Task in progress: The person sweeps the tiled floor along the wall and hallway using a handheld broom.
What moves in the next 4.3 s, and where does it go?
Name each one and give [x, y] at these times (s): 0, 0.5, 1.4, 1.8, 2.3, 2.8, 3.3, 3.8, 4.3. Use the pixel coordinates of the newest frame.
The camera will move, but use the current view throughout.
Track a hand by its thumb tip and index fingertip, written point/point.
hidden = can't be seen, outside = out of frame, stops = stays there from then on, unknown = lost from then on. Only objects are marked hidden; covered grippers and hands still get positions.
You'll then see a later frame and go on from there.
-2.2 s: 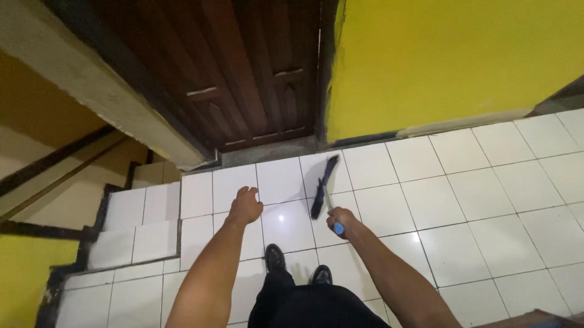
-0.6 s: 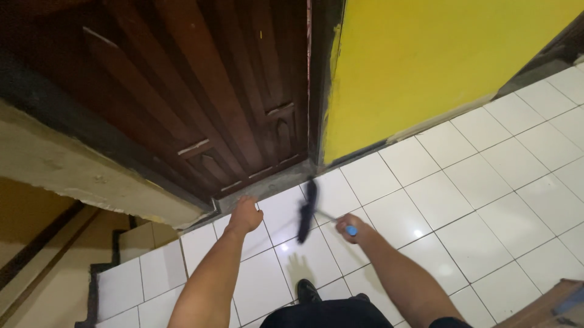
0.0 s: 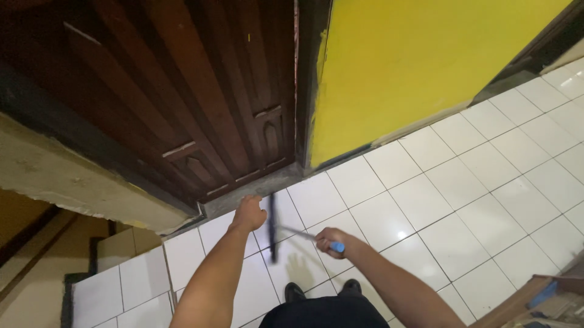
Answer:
black broom with blue-tipped handle: [288, 230] [345, 201] [350, 212] [370, 208] [354, 219] [349, 205] [357, 222] [383, 208] [385, 237]
left hand: [263, 211]/[259, 197] [258, 212]/[254, 197] [288, 202]/[283, 187] [305, 204]/[302, 190] [301, 206]/[297, 191] [299, 202]/[295, 188] [302, 204]/[297, 190] [321, 200]/[318, 186] [327, 212]/[324, 198]
right hand: [315, 237]/[317, 239] [364, 208]/[366, 210] [377, 221]/[377, 223] [383, 226]/[386, 230] [382, 232]/[385, 234] [368, 224]/[369, 227] [396, 233]/[397, 237] [398, 231]/[395, 234] [424, 259]/[416, 261]

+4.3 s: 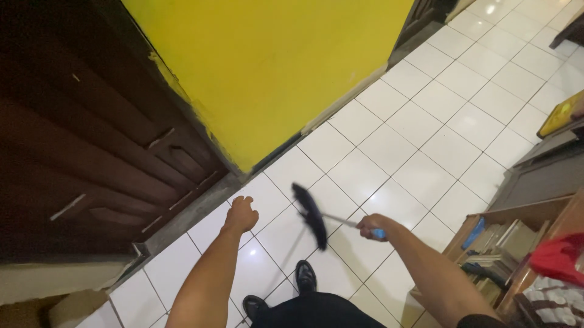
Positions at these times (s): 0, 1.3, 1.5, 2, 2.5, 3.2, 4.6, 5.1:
black broom with blue-tipped handle: [324, 216] [363, 213] [384, 232] [359, 252] [382, 283] [342, 229] [356, 305] [325, 217]
left hand: [254, 213]/[250, 200] [281, 197]/[284, 185] [284, 197]/[288, 186] [285, 196]/[290, 184] [289, 193]/[297, 179] [287, 190]/[295, 177] stops
right hand: [361, 225]/[357, 229] [363, 239]/[364, 246] [366, 255]/[364, 259] [362, 262]/[359, 259] [370, 279]/[372, 280] [351, 258]/[351, 265] [341, 276]/[346, 281] [342, 256]/[343, 264]

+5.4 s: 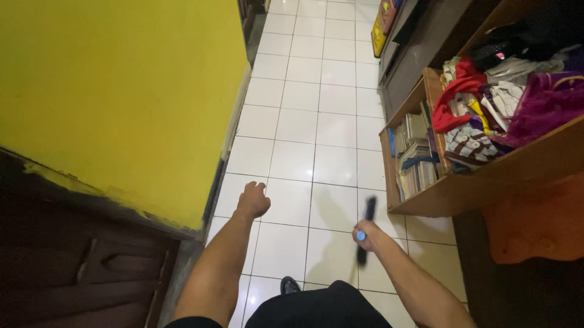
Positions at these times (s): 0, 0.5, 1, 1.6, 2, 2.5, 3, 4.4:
black broom with blue-tipped handle: [367, 226] [316, 202] [378, 239] [323, 186] [381, 219] [359, 194] [392, 208] [411, 215]
left hand: [264, 199]/[262, 185] [263, 199]/[261, 186] [260, 200]/[258, 188] [263, 198]/[260, 184] [269, 195]/[265, 182] [296, 196]/[290, 183] [314, 200]/[306, 188] [331, 204]/[322, 191]
right hand: [355, 226]/[356, 226] [335, 220]/[341, 223] [360, 232]/[364, 230] [351, 206]/[357, 210] [373, 226]/[376, 224] [386, 220]/[389, 223] [400, 222]/[405, 223] [409, 223]/[412, 224]

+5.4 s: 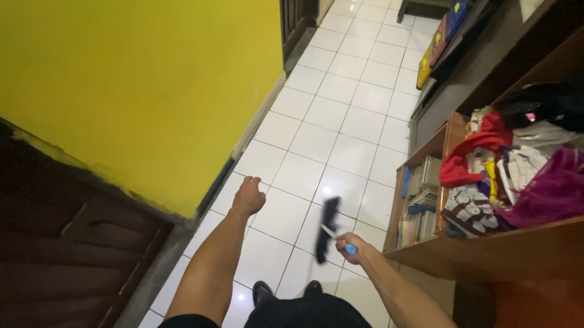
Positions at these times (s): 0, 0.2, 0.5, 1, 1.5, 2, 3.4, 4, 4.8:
black broom with blue-tipped handle: [328, 231] [301, 204] [343, 213] [276, 189] [309, 194] [280, 173] [197, 213] [247, 161] [197, 232]
left hand: [259, 194]/[258, 180] [253, 191]/[252, 177] [241, 181]/[241, 167] [220, 173]/[220, 160] [203, 172]/[201, 160] [199, 167]/[197, 156] [168, 167]/[164, 156] [166, 174]/[163, 161] [149, 183]/[143, 173]
right hand: [336, 236]/[341, 238] [331, 225]/[336, 230] [338, 212]/[337, 210] [301, 200]/[304, 202] [304, 187]/[304, 190] [291, 183]/[295, 185] [235, 208]/[239, 207] [252, 186]/[254, 188] [227, 228]/[231, 230]

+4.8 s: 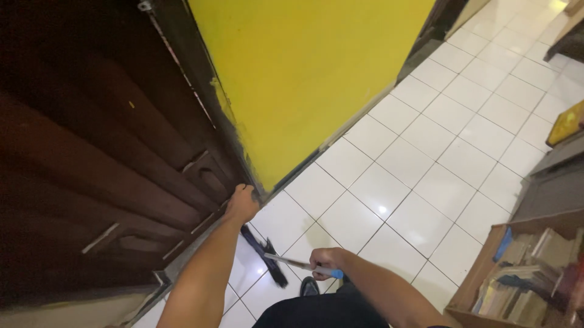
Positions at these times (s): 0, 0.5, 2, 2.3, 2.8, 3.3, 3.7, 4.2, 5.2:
black broom with blue-tipped handle: [277, 259] [300, 222] [258, 259] [302, 229] [279, 224] [332, 197] [290, 217] [333, 206] [373, 192]
left hand: [255, 202]/[251, 187] [243, 207]/[239, 193] [240, 213]/[235, 198] [245, 209]/[239, 194] [253, 204]/[247, 191] [255, 205]/[251, 192] [263, 201]/[257, 187] [264, 200]/[259, 185] [269, 202]/[266, 188]
right hand: [310, 268]/[312, 270] [317, 235]/[320, 238] [293, 260]/[294, 262] [331, 240]/[327, 241] [310, 235]/[310, 239] [336, 219]/[341, 226] [314, 230]/[315, 232] [350, 221]/[353, 229] [372, 221]/[372, 223]

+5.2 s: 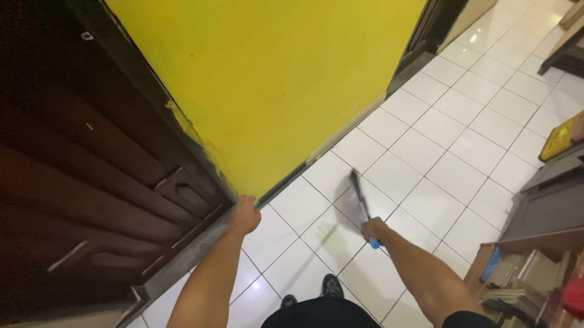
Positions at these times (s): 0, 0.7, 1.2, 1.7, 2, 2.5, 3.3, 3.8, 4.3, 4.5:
black broom with blue-tipped handle: [362, 204] [302, 247] [334, 205] [306, 242] [353, 208] [289, 253] [291, 242] [357, 225] [274, 264] [313, 259]
left hand: [255, 213]/[253, 199] [258, 210]/[258, 197] [252, 216]/[249, 201] [250, 217]/[248, 202] [254, 217]/[252, 201] [264, 214]/[261, 199] [266, 217]/[262, 203] [251, 232]/[248, 215] [254, 228]/[252, 214] [249, 231]/[249, 214]
right hand: [361, 234]/[362, 235] [337, 248]/[339, 251] [342, 236]/[344, 236] [339, 247]/[343, 255] [355, 240]/[357, 244] [319, 261]/[319, 265] [329, 249]/[329, 253] [359, 251]/[361, 257] [320, 271]/[319, 274] [337, 266]/[339, 273]

